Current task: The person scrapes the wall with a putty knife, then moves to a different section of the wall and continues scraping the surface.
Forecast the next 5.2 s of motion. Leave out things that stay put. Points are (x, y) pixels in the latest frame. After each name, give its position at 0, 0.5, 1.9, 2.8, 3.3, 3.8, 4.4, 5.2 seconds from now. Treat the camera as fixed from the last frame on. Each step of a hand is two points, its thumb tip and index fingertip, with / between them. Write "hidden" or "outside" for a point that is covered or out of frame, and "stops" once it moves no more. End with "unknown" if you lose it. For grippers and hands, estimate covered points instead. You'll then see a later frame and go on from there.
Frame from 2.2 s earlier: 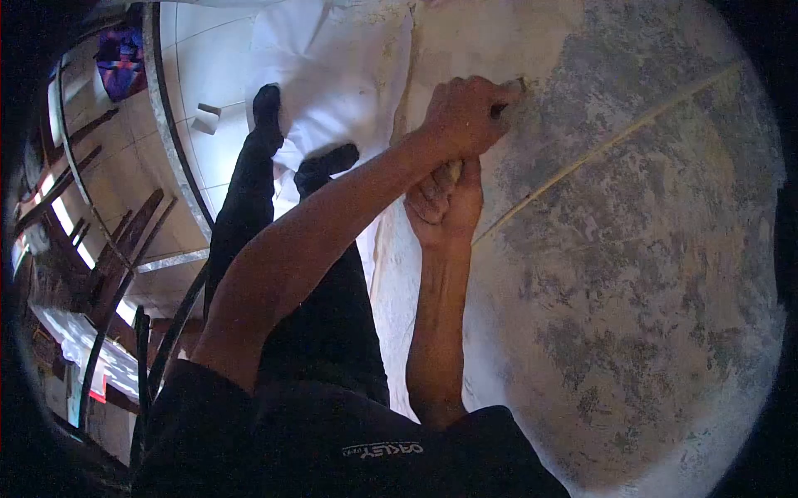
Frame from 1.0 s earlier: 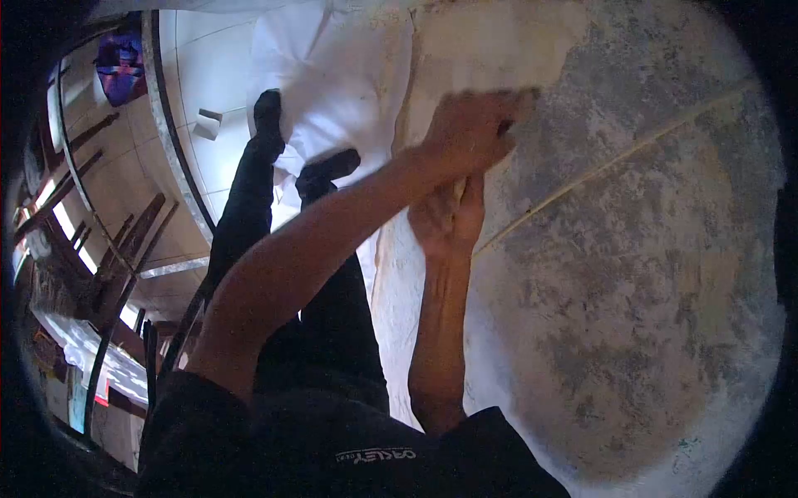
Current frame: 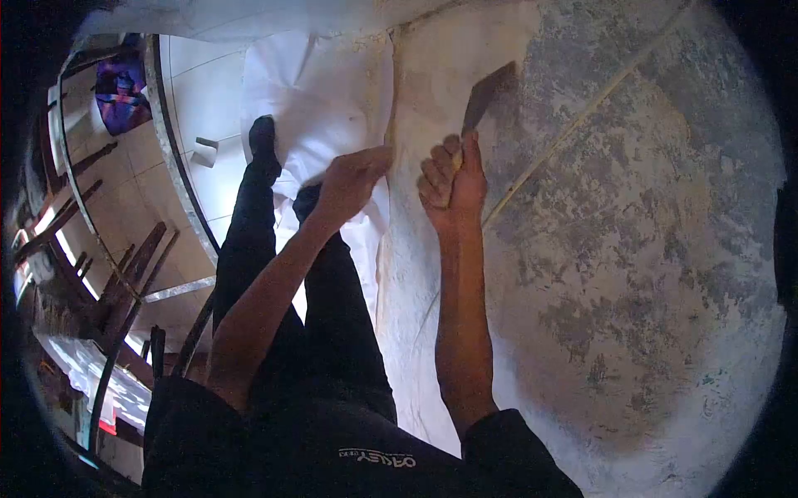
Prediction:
putty knife with yellow handle: (471, 122) (468, 182) (509, 130) (499, 108) (498, 90) (507, 75) (509, 73) (521, 84)
left hand: (386, 166)/(388, 156) (353, 173)/(358, 149) (521, 148)/(511, 106) (508, 122)/(508, 96) (508, 109)/(507, 80) (515, 91)/(507, 72) (520, 86)/(502, 77) (528, 95)/(517, 86)
right hand: (478, 134)/(454, 151) (469, 200)/(452, 218) (518, 161)/(521, 161) (497, 142)/(494, 126) (495, 124)/(492, 118) (507, 105)/(505, 97) (514, 95)/(515, 93) (532, 132)/(533, 108)

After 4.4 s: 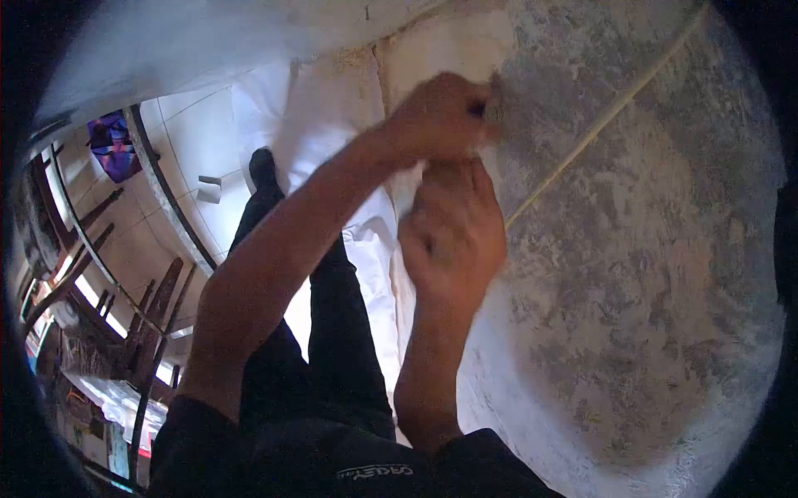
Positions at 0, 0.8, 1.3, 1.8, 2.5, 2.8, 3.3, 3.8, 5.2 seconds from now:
putty knife with yellow handle: (474, 122) (484, 142) (459, 106) (488, 129) (471, 141) (470, 139) (456, 102) (468, 134) (453, 70)
left hand: (492, 128)/(473, 116) (500, 142)/(488, 128) (478, 109)/(466, 98) (507, 134)/(487, 111) (480, 143)/(472, 125) (481, 141)/(482, 104) (473, 104)/(470, 77) (482, 134)/(469, 111) (459, 73)/(453, 59)
right hand: (476, 158)/(470, 165) (486, 219)/(482, 199) (418, 155)/(413, 133) (491, 171)/(483, 167) (462, 180)/(443, 185) (463, 174)/(451, 182) (443, 136)/(437, 150) (459, 169)/(445, 173) (446, 98)/(440, 100)

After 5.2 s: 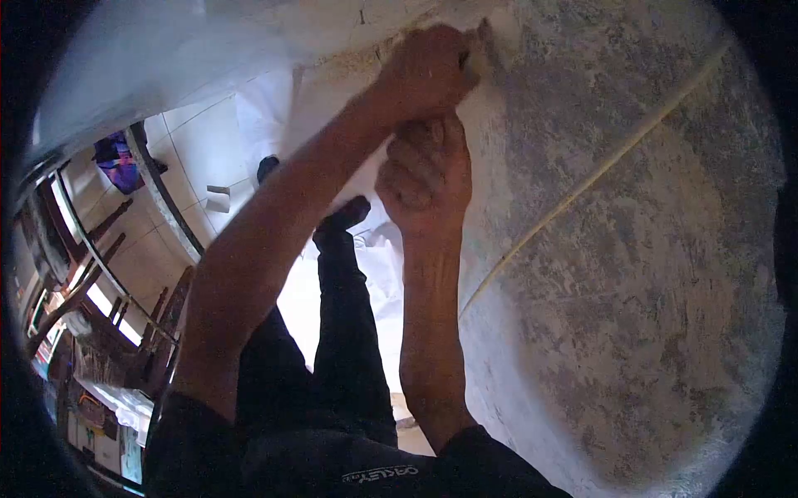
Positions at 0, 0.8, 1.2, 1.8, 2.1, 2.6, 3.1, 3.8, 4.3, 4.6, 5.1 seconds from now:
putty knife with yellow handle: (458, 77) (451, 126) (454, 98) (460, 96) (448, 79) (425, 257) (445, 247) (443, 201) (456, 167) (454, 172) (450, 138)
left hand: (465, 79)/(458, 63) (460, 113)/(478, 70) (462, 86)/(475, 43) (473, 95)/(475, 62) (463, 78)/(468, 35) (370, 168)/(364, 146) (396, 235)/(387, 199) (447, 168)/(438, 141) (471, 161)/(491, 100) (469, 169)/(497, 110) (464, 139)/(485, 101)
right hand: (451, 110)/(442, 116) (435, 153)/(415, 164) (438, 135)/(419, 132) (448, 126)/(436, 147) (445, 114)/(420, 124) (408, 285)/(404, 284) (436, 272)/(422, 266) (453, 229)/(419, 240) (453, 193)/(425, 204) (448, 199)/(422, 212) (440, 166)/(410, 181)

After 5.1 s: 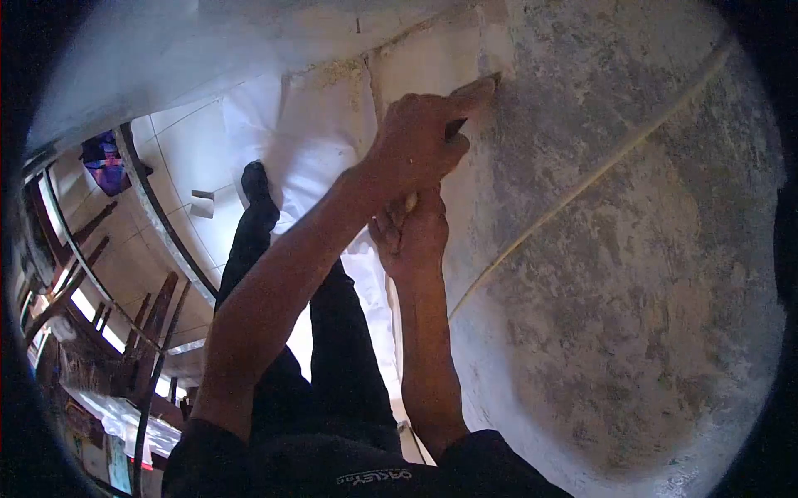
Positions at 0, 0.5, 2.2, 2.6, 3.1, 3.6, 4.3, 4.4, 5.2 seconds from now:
putty knife with yellow handle: (441, 147) (437, 157) (435, 148) (453, 102) (442, 173) (451, 139) (450, 144) (452, 164) (462, 99)
left hand: (455, 148)/(476, 112) (454, 149)/(476, 111) (452, 142)/(469, 105) (467, 96)/(489, 53) (455, 163)/(483, 117) (464, 135)/(483, 94) (466, 137)/(493, 90) (470, 137)/(500, 91) (470, 106)/(496, 61)
right hand: (432, 174)/(403, 187) (428, 178)/(398, 195) (424, 171)/(409, 177) (398, 155)/(395, 153) (426, 198)/(400, 221) (437, 190)/(401, 178) (432, 174)/(404, 188) (437, 189)/(407, 211) (439, 134)/(396, 149)

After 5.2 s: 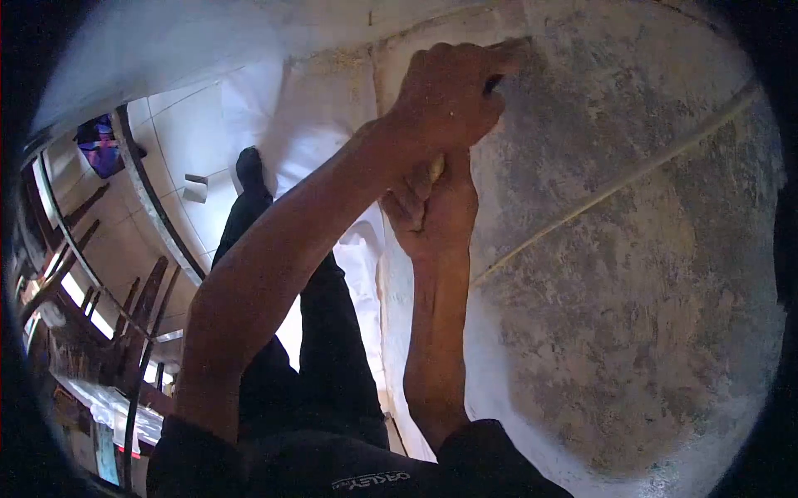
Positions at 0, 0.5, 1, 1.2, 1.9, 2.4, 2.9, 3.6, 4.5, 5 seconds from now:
putty knife with yellow handle: (476, 107) (467, 155) (473, 97) (478, 130) (452, 205) (469, 168) (462, 136) (457, 103) (459, 121) (466, 70)
left hand: (483, 113)/(513, 71) (483, 145)/(506, 103) (488, 106)/(505, 67) (499, 130)/(520, 87) (398, 131)/(404, 106) (486, 161)/(478, 105) (480, 133)/(493, 78) (474, 110)/(488, 70) (483, 119)/(501, 68) (479, 68)/(503, 21)
right hand: (450, 141)/(406, 152) (453, 179)/(420, 183) (436, 145)/(411, 150) (457, 167)/(432, 174) (452, 233)/(428, 254) (470, 192)/(446, 212) (460, 159)/(433, 179) (449, 133)/(425, 148) (446, 139)/(420, 148) (460, 108)/(431, 118)

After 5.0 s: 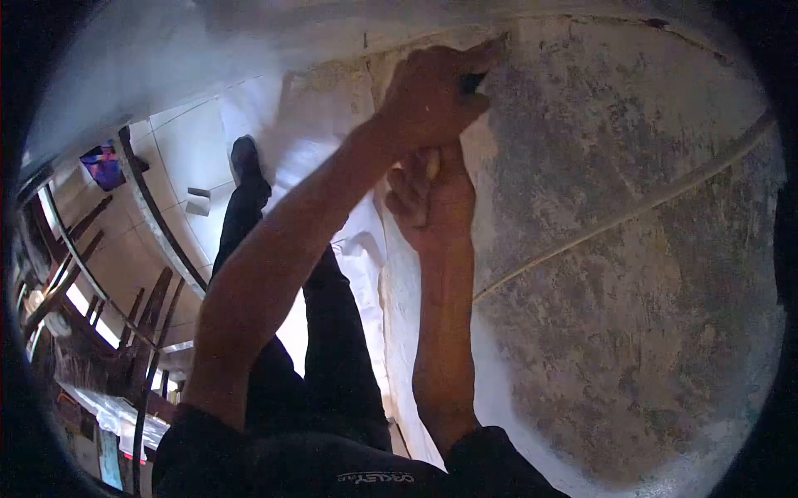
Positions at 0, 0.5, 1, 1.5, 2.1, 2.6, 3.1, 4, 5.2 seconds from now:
putty knife with yellow handle: (460, 100) (455, 128) (466, 100) (457, 150) (456, 122) (451, 142) (459, 97) (456, 161) (449, 127)
left hand: (474, 97)/(498, 47) (472, 119)/(491, 72) (487, 102)/(494, 57) (467, 153)/(492, 101) (469, 127)/(484, 89) (468, 135)/(490, 88) (479, 98)/(485, 61) (474, 163)/(477, 108) (462, 123)/(490, 71)
right hand: (454, 139)/(426, 151) (442, 157)/(408, 172) (455, 143)/(427, 154) (448, 174)/(415, 191) (448, 147)/(412, 158) (448, 155)/(413, 163) (452, 130)/(417, 137) (460, 191)/(439, 197) (449, 148)/(421, 161)

